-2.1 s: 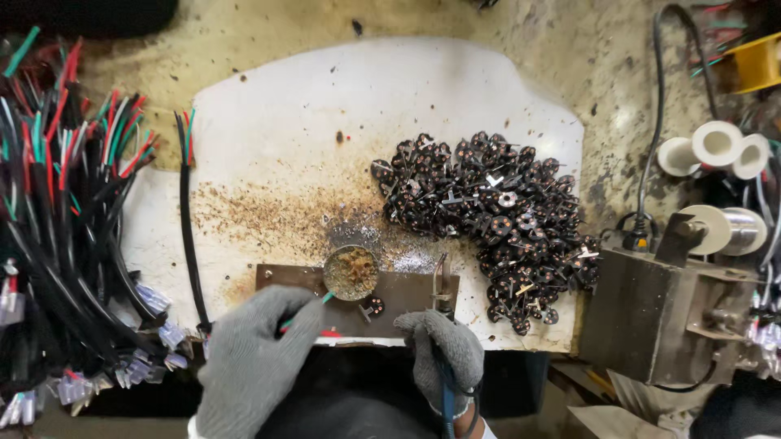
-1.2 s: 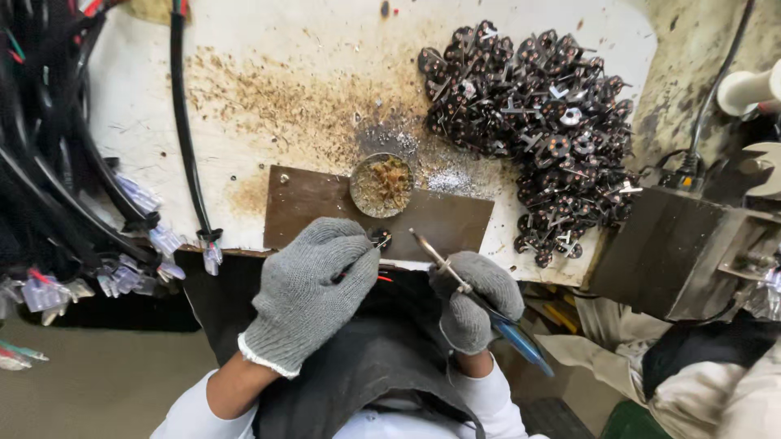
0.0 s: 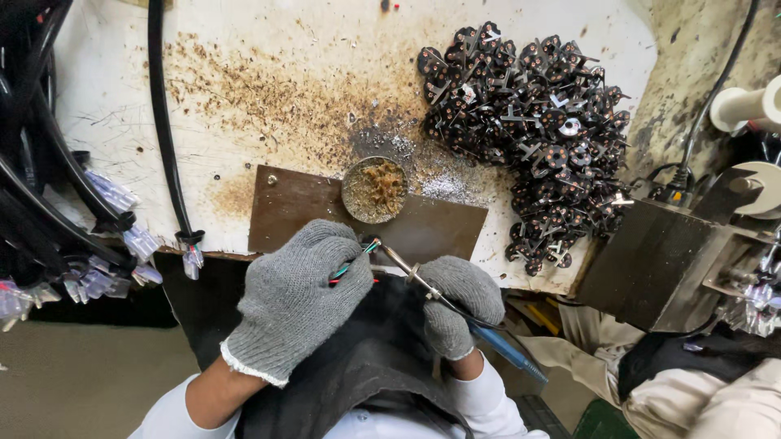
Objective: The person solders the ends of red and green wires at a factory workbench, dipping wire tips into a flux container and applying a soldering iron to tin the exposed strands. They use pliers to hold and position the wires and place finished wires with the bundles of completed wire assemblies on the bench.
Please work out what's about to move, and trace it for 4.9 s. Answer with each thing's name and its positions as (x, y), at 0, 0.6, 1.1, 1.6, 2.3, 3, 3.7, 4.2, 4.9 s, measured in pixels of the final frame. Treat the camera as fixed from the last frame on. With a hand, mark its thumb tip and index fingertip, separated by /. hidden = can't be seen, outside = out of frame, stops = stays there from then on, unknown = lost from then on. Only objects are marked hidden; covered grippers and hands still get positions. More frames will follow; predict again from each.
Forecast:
blue-handled soldering iron: (461, 315) (462, 323) (463, 325) (463, 325) (440, 326) (457, 321) (493, 292) (428, 317) (480, 299)
black cable with red and green wires: (342, 271) (338, 278) (342, 279) (344, 276) (346, 268) (349, 267) (349, 266) (303, 267) (342, 270)
left hand: (367, 265)/(357, 250) (367, 271)/(361, 253) (363, 266)/(361, 251) (369, 269)/(359, 255) (364, 260)/(354, 251) (371, 261)/(360, 248) (376, 266)/(361, 257) (322, 261)/(311, 255) (365, 260)/(354, 248)
right hand: (421, 296)/(423, 275) (422, 309)/(423, 280) (423, 308)/(422, 285) (423, 304)/(421, 287) (407, 329)/(418, 292) (411, 311)/(416, 281) (475, 262)/(484, 237) (421, 277)/(449, 234) (457, 266)/(472, 239)

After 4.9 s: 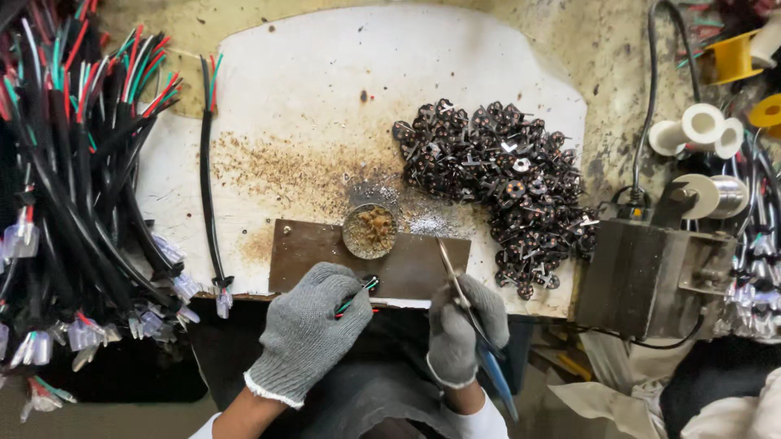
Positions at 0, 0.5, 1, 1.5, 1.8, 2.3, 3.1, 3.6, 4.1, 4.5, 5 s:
blue-handled soldering iron: (473, 327) (464, 313) (490, 289) (456, 325) (487, 314) (459, 317) (438, 318) (439, 311) (445, 315) (457, 303) (438, 306)
black cable with red and green wires: (347, 306) (350, 305) (347, 308) (348, 307) (350, 310) (354, 305) (393, 310) (390, 309) (400, 312) (390, 309) (391, 306)
left hand: (365, 296)/(355, 286) (372, 298)/(362, 288) (370, 301)/(359, 288) (370, 300)/(359, 286) (373, 299)/(361, 292) (373, 297)/(360, 292) (383, 324)/(380, 311) (392, 326)/(384, 311) (401, 324)/(394, 312) (391, 321)/(384, 309) (393, 320)/(387, 306)
right hand: (449, 299)/(459, 273) (439, 283)/(444, 261) (461, 277)/(459, 255) (431, 298)/(443, 270) (469, 284)/(488, 265) (432, 298)/(432, 284) (401, 322)/(432, 282) (409, 315)/(435, 282) (409, 320)/(436, 281) (421, 306)/(445, 270) (405, 312)/(427, 273)

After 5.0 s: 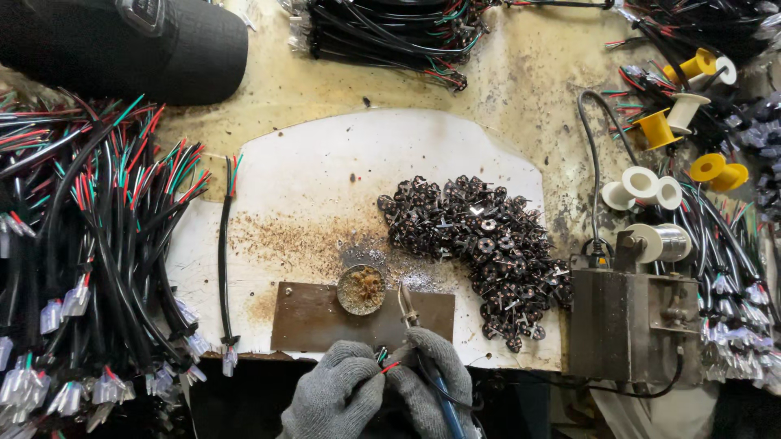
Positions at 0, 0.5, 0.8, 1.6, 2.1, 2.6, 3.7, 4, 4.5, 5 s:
blue-handled soldering iron: (428, 368) (431, 378) (397, 367) (395, 361) (393, 371) (404, 371) (451, 390) (452, 393) (457, 395) (439, 394)
black cable with red and green wires: (381, 370) (368, 349) (362, 343) (355, 331) (352, 343) stops
left hand: (381, 382)/(375, 368) (364, 356)/(359, 351) (362, 345)/(355, 340) (352, 335)/(351, 330) (355, 348)/(344, 343) (356, 350)/(347, 345) (358, 355)/(346, 350) (363, 360)/(347, 354) (366, 350)/(349, 343) (365, 355)/(353, 348)
right hand: (396, 376)/(416, 336) (404, 349)/(397, 344) (366, 357)/(384, 336) (358, 355)/(383, 338) (367, 347)/(377, 335) (374, 354)/(382, 344) (413, 383)/(413, 366) (408, 390)/(411, 372) (421, 385)/(421, 366) (405, 395)/(405, 365)

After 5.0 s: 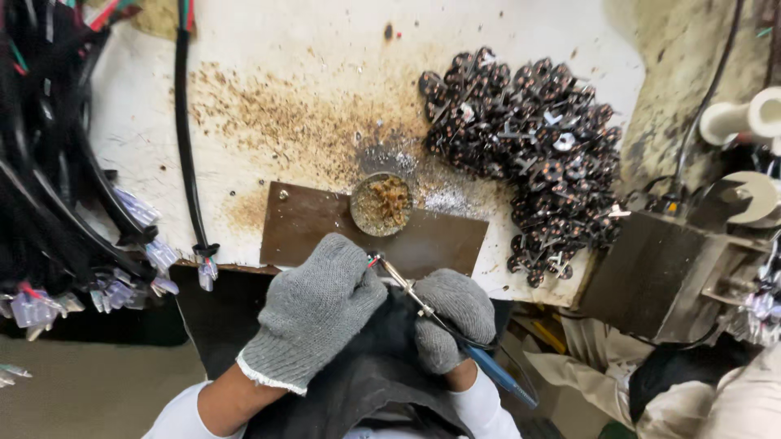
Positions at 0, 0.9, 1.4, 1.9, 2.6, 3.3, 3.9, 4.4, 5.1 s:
blue-handled soldering iron: (454, 332) (489, 305) (485, 314) (449, 171) (445, 300) (419, 310) (430, 302) (411, 255) (495, 324)
black cable with red and green wires: (367, 266) (369, 263) (368, 264) (363, 267) (355, 271) (353, 266) (233, 318) hidden hidden
black cable with red and green wires: (183, 129) (183, 129) (183, 129) (183, 129) (183, 129) (183, 129) (183, 129) (183, 129) (254, 175)
small round black switch part: (375, 257) (375, 257) (375, 257) (375, 257) (375, 257) (375, 257) (297, 273) hidden hidden
left hand: (374, 279)/(361, 271) (377, 273)/(359, 268) (375, 270)/(360, 267) (374, 274)/(362, 268) (363, 273)/(347, 275) (358, 270)/(342, 272) (207, 220)/(180, 193) outside (233, 259)/(239, 222)
right hand: (415, 328)/(417, 293) (459, 296)/(447, 270) (476, 281)/(504, 248) (435, 153)/(441, 105) (423, 267)/(441, 255) (408, 284)/(413, 265) (414, 274)/(423, 264) (386, 273)/(402, 258) (469, 283)/(493, 249)

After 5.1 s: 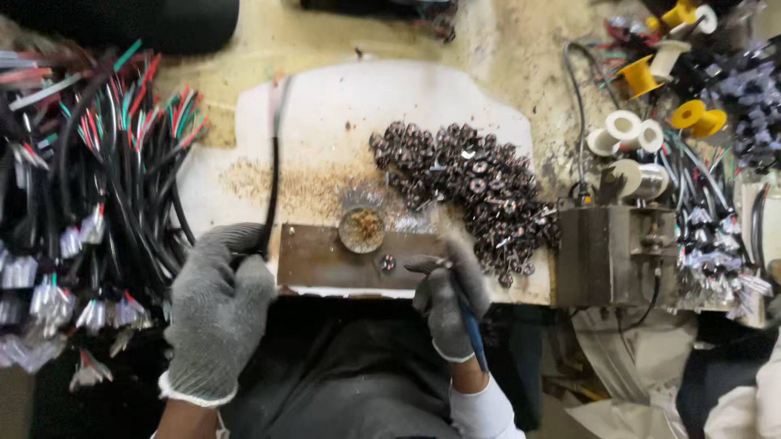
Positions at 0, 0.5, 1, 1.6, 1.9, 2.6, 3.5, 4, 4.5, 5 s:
blue-handled soldering iron: (464, 305) (526, 299) (492, 304) (447, 311) (441, 317) (436, 309) (449, 281) (395, 294) (446, 317) (442, 314)
black cable with red and green wires: (271, 207) (380, 345) (390, 329) (381, 327) (371, 326) (384, 328) (353, 238) (351, 275) (355, 281) (353, 282)
left hand: (259, 271)/(262, 247) (377, 354)/(383, 354) (387, 340)/(389, 337) (377, 336)/(382, 334) (383, 336)/(373, 334) (387, 331)/(389, 335) (364, 239)/(353, 245) (354, 280)/(348, 272) (363, 289)/(355, 279) (364, 285)/(357, 277)
right hand: (435, 276)/(446, 247) (474, 304)/(495, 282) (445, 312)/(480, 278) (403, 332)/(422, 286) (397, 330)/(423, 285) (398, 333)/(428, 281) (420, 274)/(434, 261) (379, 290)/(385, 268) (413, 318)/(417, 300) (404, 323)/(407, 298)

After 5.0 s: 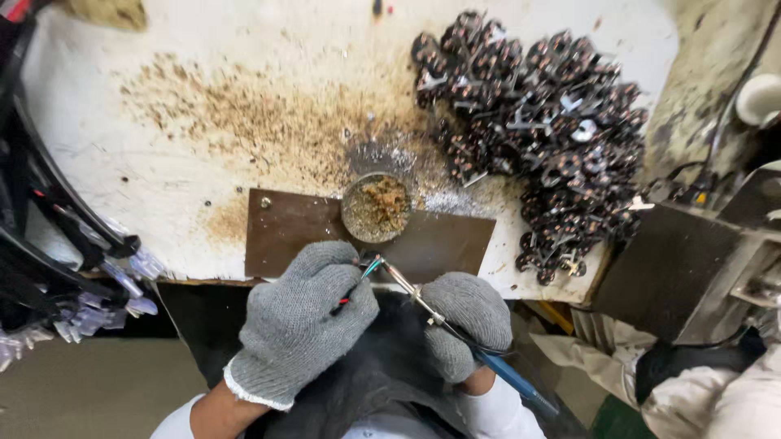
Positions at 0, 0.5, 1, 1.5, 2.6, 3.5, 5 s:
blue-handled soldering iron: (466, 340) (464, 342) (456, 340) (491, 310) (470, 346) (486, 360) (467, 299)
black cable with red and green wires: (353, 288) (358, 284) (359, 282) (357, 285) (371, 278) (382, 316) (371, 253)
left hand: (367, 286)/(359, 276) (364, 288)/(357, 281) (369, 284)/(360, 276) (371, 283)/(359, 276) (373, 287)/(361, 280) (382, 334)/(379, 315) (371, 252)/(357, 247)
right hand: (415, 344)/(422, 302) (433, 333)/(436, 301) (405, 342)/(417, 300) (459, 306)/(444, 291) (431, 310)/(465, 274) (437, 310)/(460, 305) (422, 272)/(442, 271)

